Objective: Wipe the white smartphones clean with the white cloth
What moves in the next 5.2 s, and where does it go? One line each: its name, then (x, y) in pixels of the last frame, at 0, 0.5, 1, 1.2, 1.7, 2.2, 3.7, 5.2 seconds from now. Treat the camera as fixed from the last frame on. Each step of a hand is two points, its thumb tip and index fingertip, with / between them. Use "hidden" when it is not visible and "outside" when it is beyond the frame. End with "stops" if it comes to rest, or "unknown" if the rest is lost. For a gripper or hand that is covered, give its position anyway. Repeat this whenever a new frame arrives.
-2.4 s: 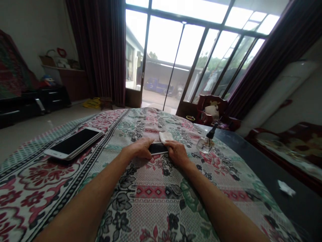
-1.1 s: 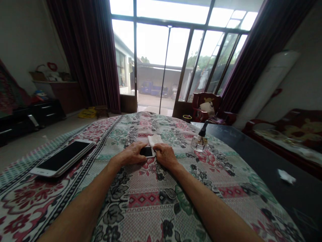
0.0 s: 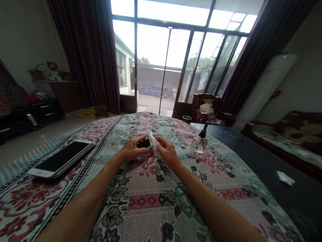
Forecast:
white cloth: (153, 143) (156, 144) (153, 146) (152, 150) (154, 145) (152, 145) stops

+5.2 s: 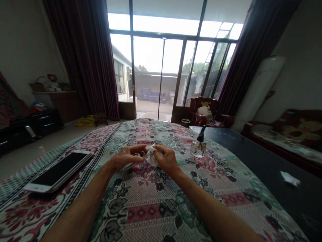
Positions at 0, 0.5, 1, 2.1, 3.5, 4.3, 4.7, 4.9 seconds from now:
white cloth: (151, 155) (149, 157) (157, 153) (153, 155) (144, 153) (141, 161) (161, 147) (154, 147)
small white smartphone: (142, 155) (142, 151) (144, 154) (145, 161) (144, 164) (147, 156) (146, 159) (145, 160)
left hand: (143, 159)/(148, 147) (144, 157)/(147, 144) (148, 158)/(142, 148) (143, 175)/(143, 168) (142, 172)/(141, 166) (141, 173)/(135, 168) stops
right hand: (156, 151)/(150, 148) (153, 152)/(148, 149) (159, 148)/(155, 146) (155, 154)/(151, 152) (151, 160)/(143, 159) (152, 165)/(145, 168) (168, 152)/(162, 154) (162, 153)/(155, 155)

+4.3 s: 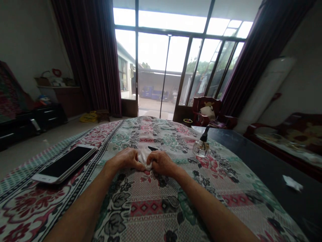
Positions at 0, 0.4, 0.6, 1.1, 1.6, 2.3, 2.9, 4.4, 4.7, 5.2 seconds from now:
white cloth: (144, 158) (164, 145) (158, 145) (153, 146) (149, 144) (151, 144) (163, 143) (155, 163) stops
small white smartphone: (150, 153) (148, 156) (148, 157) (147, 159) (147, 159) (148, 158) (152, 155) (183, 147) (184, 148) (188, 151)
left hand: (144, 169)/(138, 164) (144, 169)/(137, 163) (143, 169)/(137, 163) (143, 168)/(137, 163) (144, 168)/(137, 163) (144, 168)/(137, 163) (152, 167)/(150, 157) (188, 155)/(179, 147) (187, 154)/(180, 148) (183, 161)/(183, 152)
right hand: (154, 162)/(147, 165) (171, 150)/(165, 152) (165, 151)/(158, 153) (157, 157)/(150, 155) (154, 156)/(145, 151) (158, 154)/(150, 150) (167, 150)/(160, 146) (187, 151)/(181, 150) (191, 152)/(185, 154) (192, 160)/(190, 152)

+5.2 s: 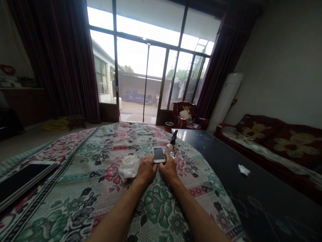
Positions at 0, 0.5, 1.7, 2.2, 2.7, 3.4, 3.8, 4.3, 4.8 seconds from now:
white cloth: (129, 167) (129, 167) (129, 167) (129, 167) (129, 167) (129, 167) (129, 167) (118, 176) (118, 176)
large white smartphone: (20, 182) (20, 182) (20, 182) (19, 181) (27, 180) (76, 177) (105, 175) stops
left hand: (155, 164)/(155, 156) (155, 166)/(156, 157) (125, 172)/(128, 164) (12, 194)/outside (12, 194)/outside (66, 194)/(60, 177) (99, 192)/(94, 174) (102, 186)/(93, 173) (107, 188)/(96, 174)
right hand: (162, 162)/(161, 154) (164, 161)/(161, 155) (160, 159)/(156, 154) (60, 174)/(46, 166) (46, 170)/(43, 163) (94, 165)/(89, 159) (119, 162)/(115, 156) (117, 186)/(114, 170) (118, 177)/(114, 178)

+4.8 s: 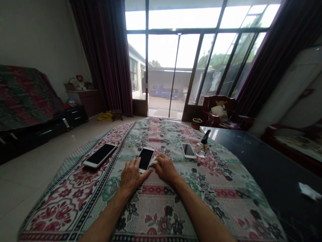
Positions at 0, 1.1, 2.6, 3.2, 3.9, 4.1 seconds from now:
white cloth: (154, 163) (153, 162) (148, 156) (150, 155) (152, 145) (151, 148)
large white smartphone: (145, 159) (153, 162) (152, 166) (153, 159) (155, 155) (154, 156)
left hand: (148, 169)/(140, 157) (154, 174)/(149, 166) (150, 174)/(150, 167) (152, 170)/(151, 162) (152, 165)/(152, 157) (150, 165)/(152, 157)
right hand: (156, 163)/(153, 163) (156, 164)/(153, 161) (153, 157)/(151, 157) (155, 156)/(153, 156) (156, 146)/(155, 146) (156, 151)/(154, 151)

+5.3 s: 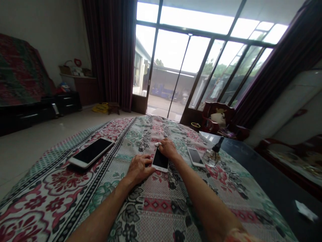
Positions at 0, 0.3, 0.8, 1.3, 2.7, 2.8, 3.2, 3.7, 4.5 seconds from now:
white cloth: (158, 144) (159, 148) (155, 163) (166, 150) (165, 155) (170, 153) (158, 173) (169, 153) (168, 176)
left hand: (154, 168)/(156, 164) (154, 168)/(155, 163) (154, 168)/(153, 161) (153, 167)/(156, 163) (153, 175)/(155, 159) stops
right hand: (160, 145)/(159, 145) (161, 149)/(158, 150) (160, 167)/(154, 165) (169, 152)/(165, 151) (168, 159)/(163, 156) (171, 155)/(167, 153) (160, 174)/(156, 175) (170, 154)/(167, 152) (171, 170)/(165, 176)

